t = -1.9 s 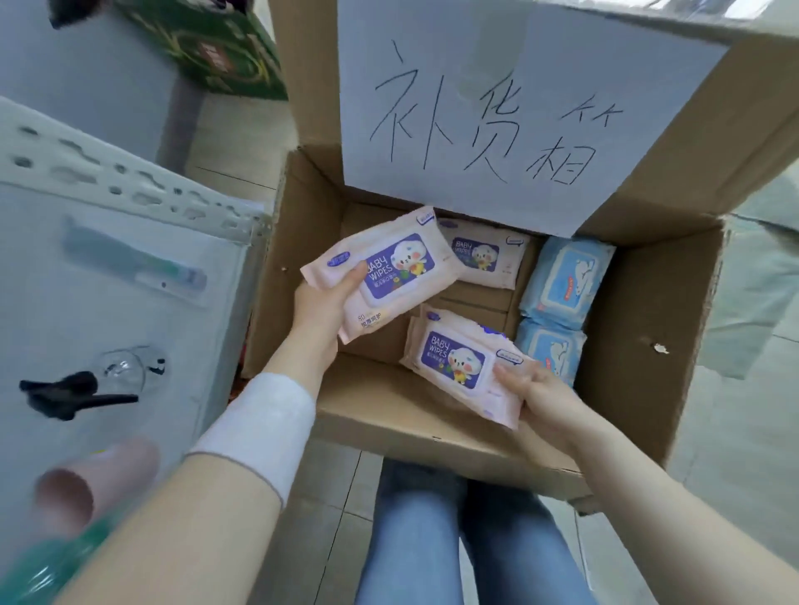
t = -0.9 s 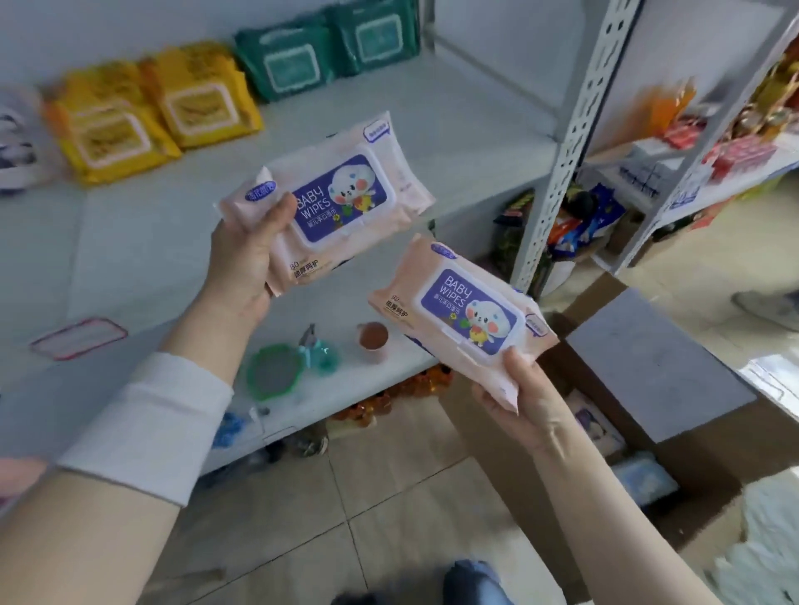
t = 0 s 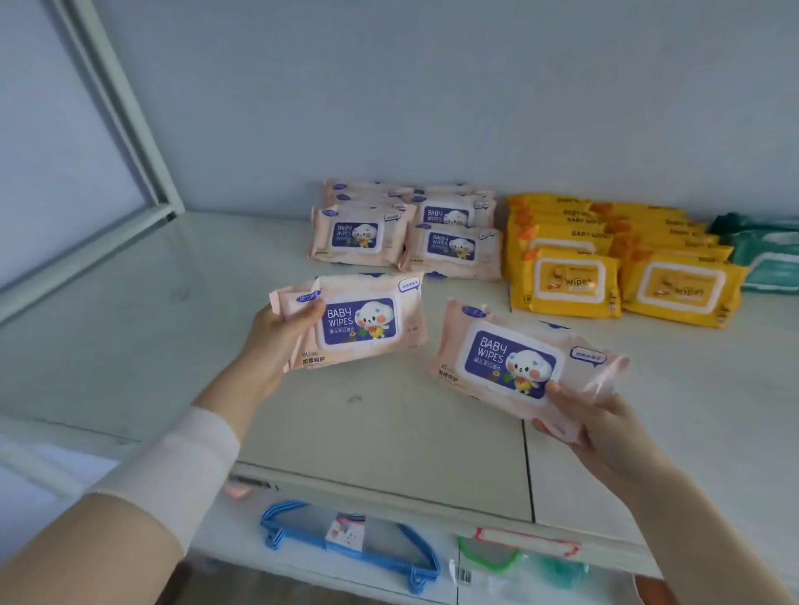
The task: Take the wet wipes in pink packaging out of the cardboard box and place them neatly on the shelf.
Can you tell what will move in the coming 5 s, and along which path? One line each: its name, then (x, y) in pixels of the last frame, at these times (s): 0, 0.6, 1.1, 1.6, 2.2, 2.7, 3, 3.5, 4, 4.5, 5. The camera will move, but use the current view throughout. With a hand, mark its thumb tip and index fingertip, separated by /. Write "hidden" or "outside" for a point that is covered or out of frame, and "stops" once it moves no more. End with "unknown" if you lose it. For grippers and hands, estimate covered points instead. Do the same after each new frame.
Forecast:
pink baby wipes pack: (352, 321) (349, 248) (341, 234) stops
pink baby wipes pack: (524, 368) (418, 240) (432, 243) stops
left hand: (323, 301)/(324, 296) (335, 236)/(330, 221) (523, 282)/(544, 252) outside outside outside outside outside outside outside outside
right hand: (550, 387)/(536, 358) (479, 268)/(505, 262) (598, 320)/(629, 282) unknown

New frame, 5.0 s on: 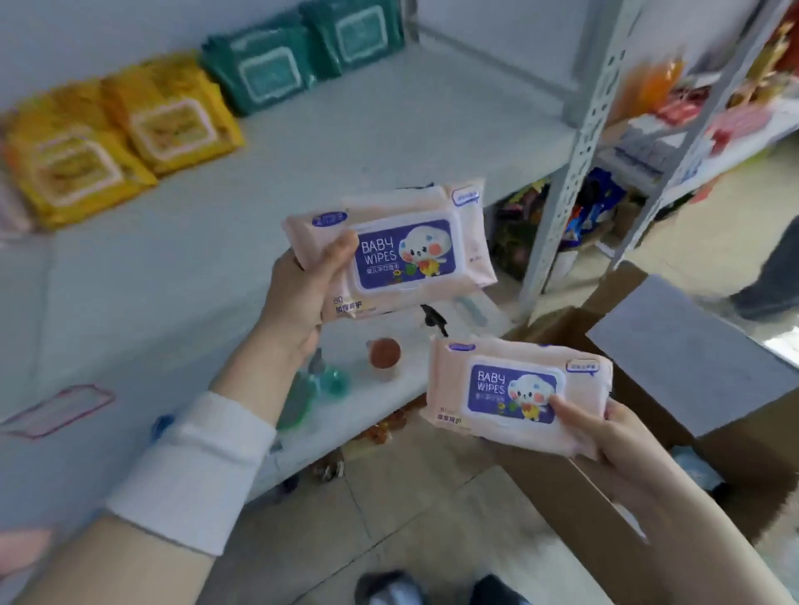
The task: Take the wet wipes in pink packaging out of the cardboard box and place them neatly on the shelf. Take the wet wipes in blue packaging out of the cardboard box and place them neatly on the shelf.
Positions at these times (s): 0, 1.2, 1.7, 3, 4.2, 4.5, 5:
pink baby wipes pack: (393, 252) outside outside stops
pink baby wipes pack: (518, 394) outside stops
blue wipes pack: (640, 510) (640, 510) (640, 510) (640, 510) (638, 517) (611, 483) (580, 423)
blue wipes pack: (697, 469) (697, 469) (697, 469) (697, 469) (672, 479) (667, 472) (634, 479)
left hand: (355, 238)/(357, 228) outside outside (655, 484)/(630, 456) (645, 530)/(610, 514) (615, 491)/(592, 481) (578, 423)/(559, 407)
right hand: (549, 402)/(536, 390) outside/(10, 231) (13, 231)/(25, 176) outside (698, 478)/(646, 449) (692, 481)/(646, 451) (649, 478)/(618, 448)

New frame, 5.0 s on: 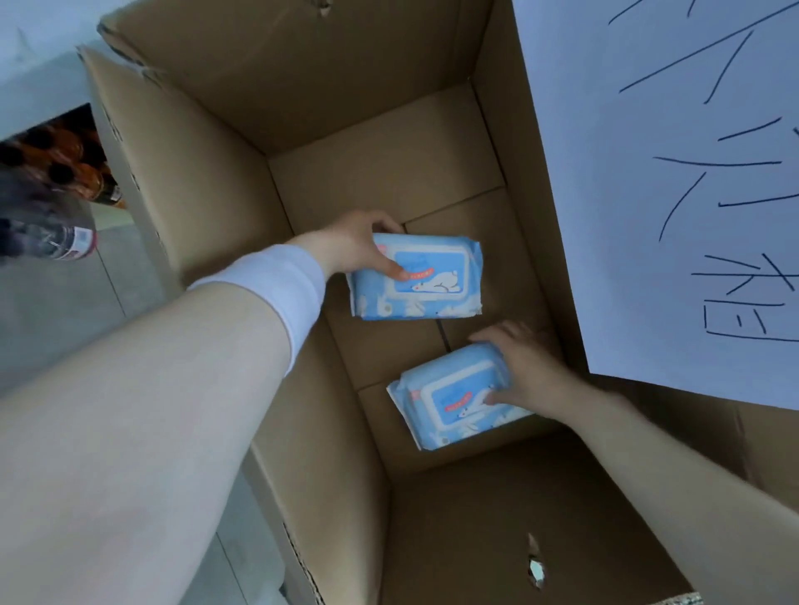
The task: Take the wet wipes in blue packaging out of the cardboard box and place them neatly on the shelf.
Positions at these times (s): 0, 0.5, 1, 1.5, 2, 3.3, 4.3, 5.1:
blue wipes pack: (416, 277) (432, 279) (415, 276) hidden hidden hidden hidden hidden
blue wipes pack: (459, 395) (455, 390) (488, 432) hidden hidden hidden hidden hidden
left hand: (407, 277)/(398, 232) (416, 273)/(401, 269) (415, 259)/(361, 232) unknown
right hand: (484, 403)/(468, 336) (463, 411)/(476, 378) (483, 455)/(529, 415) unknown

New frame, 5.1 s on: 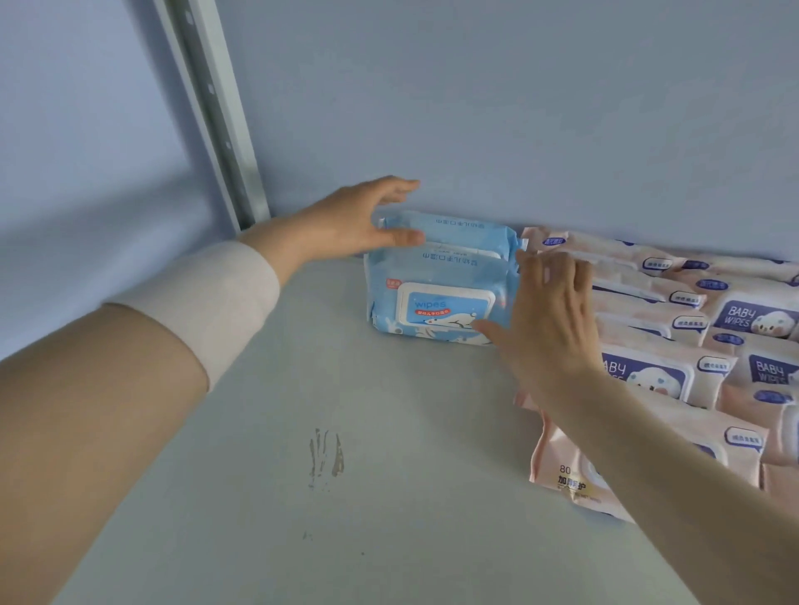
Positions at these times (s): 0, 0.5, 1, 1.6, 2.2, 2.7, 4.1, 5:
pink baby wipes pack: (652, 372) (652, 372) (652, 372) (652, 372) (652, 372) (652, 372) (663, 309) (666, 308)
pink baby wipes pack: (680, 449) (680, 449) (680, 449) (680, 449) (680, 449) (672, 480) (639, 373) (645, 367)
blue wipes pack: (449, 234) (458, 234) (463, 227) (466, 228) (503, 240) stops
blue wipes pack: (439, 296) (435, 293) (442, 287) (440, 283) (453, 284) stops
left hand: (419, 244)/(414, 188) (423, 237)/(427, 212) (412, 292)/(430, 210) (413, 297)/(423, 208) (493, 297)/(506, 235) (570, 481)/(523, 375) (565, 374)/(580, 273) (574, 352)/(569, 264)
right hand: (473, 319)/(519, 252) (460, 299)/(497, 254) (471, 302)/(507, 252) (480, 317)/(512, 252) (595, 288)/(607, 236) (748, 529)/(760, 436) (642, 384)/(709, 288) (638, 371)/(696, 360)

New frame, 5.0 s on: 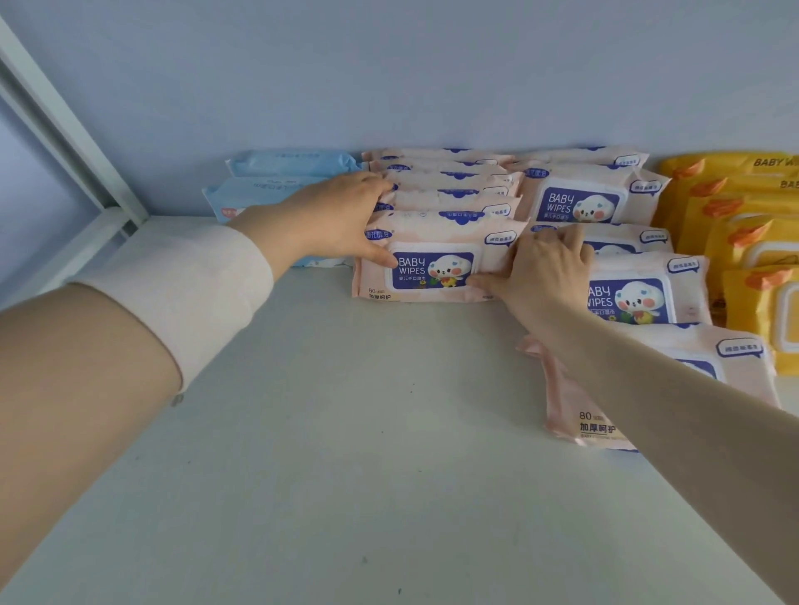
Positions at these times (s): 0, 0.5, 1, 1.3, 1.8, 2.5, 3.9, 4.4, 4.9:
pink baby wipes pack: (643, 293) (643, 293) (643, 293) (643, 293) (610, 259) (614, 256) (623, 209) (620, 209) (590, 206)
pink baby wipes pack: (434, 259) (359, 255) stops
pink baby wipes pack: (662, 384) (662, 384) (662, 384) (647, 381) (608, 329) (607, 330) (597, 266) (589, 266) (573, 260)
pink baby wipes pack: (624, 242) (624, 242) (624, 242) (624, 242) (604, 236) (608, 234) (618, 189) (618, 187) (595, 186)
left hand: (397, 263)/(392, 182) (402, 264)/(405, 187) (613, 402)/(589, 294) (610, 399)/(575, 301) (591, 342)/(576, 215) (645, 322)/(564, 224) (568, 285)/(586, 176) (556, 265)/(573, 175) outside/(744, 275)

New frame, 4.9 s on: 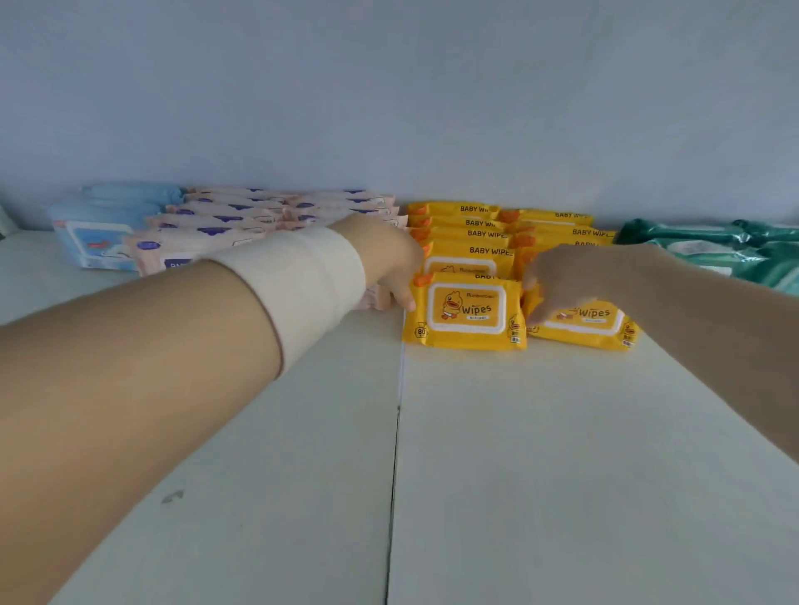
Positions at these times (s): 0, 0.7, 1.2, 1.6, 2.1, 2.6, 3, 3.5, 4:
pink baby wipes pack: (347, 233) (323, 230) stops
pink baby wipes pack: (327, 269) (311, 264) stops
pink baby wipes pack: (352, 219) (333, 217) stops
yellow baby wipes pack: (466, 312) (458, 289) (455, 290) (455, 285) (467, 280) stops
yellow baby wipes pack: (587, 318) (587, 318) (587, 318) (587, 318) (587, 318) (578, 313) (560, 305) (556, 296) (558, 295)
left hand: (416, 308)/(405, 276) (420, 321)/(431, 245) (433, 294)/(438, 219) (435, 290)/(441, 219) (485, 275)/(502, 229) (553, 331)/(535, 281) (552, 318)/(561, 240) (546, 303)/(549, 224) (552, 298)/(556, 220)
right hand: (502, 326)/(518, 292) (481, 328)/(510, 263) (478, 303)/(488, 321) (476, 301)/(481, 320) (521, 342)/(523, 338) (666, 366)/(672, 317) (597, 323)/(623, 299) (588, 303)/(604, 291) (600, 312)/(621, 303)

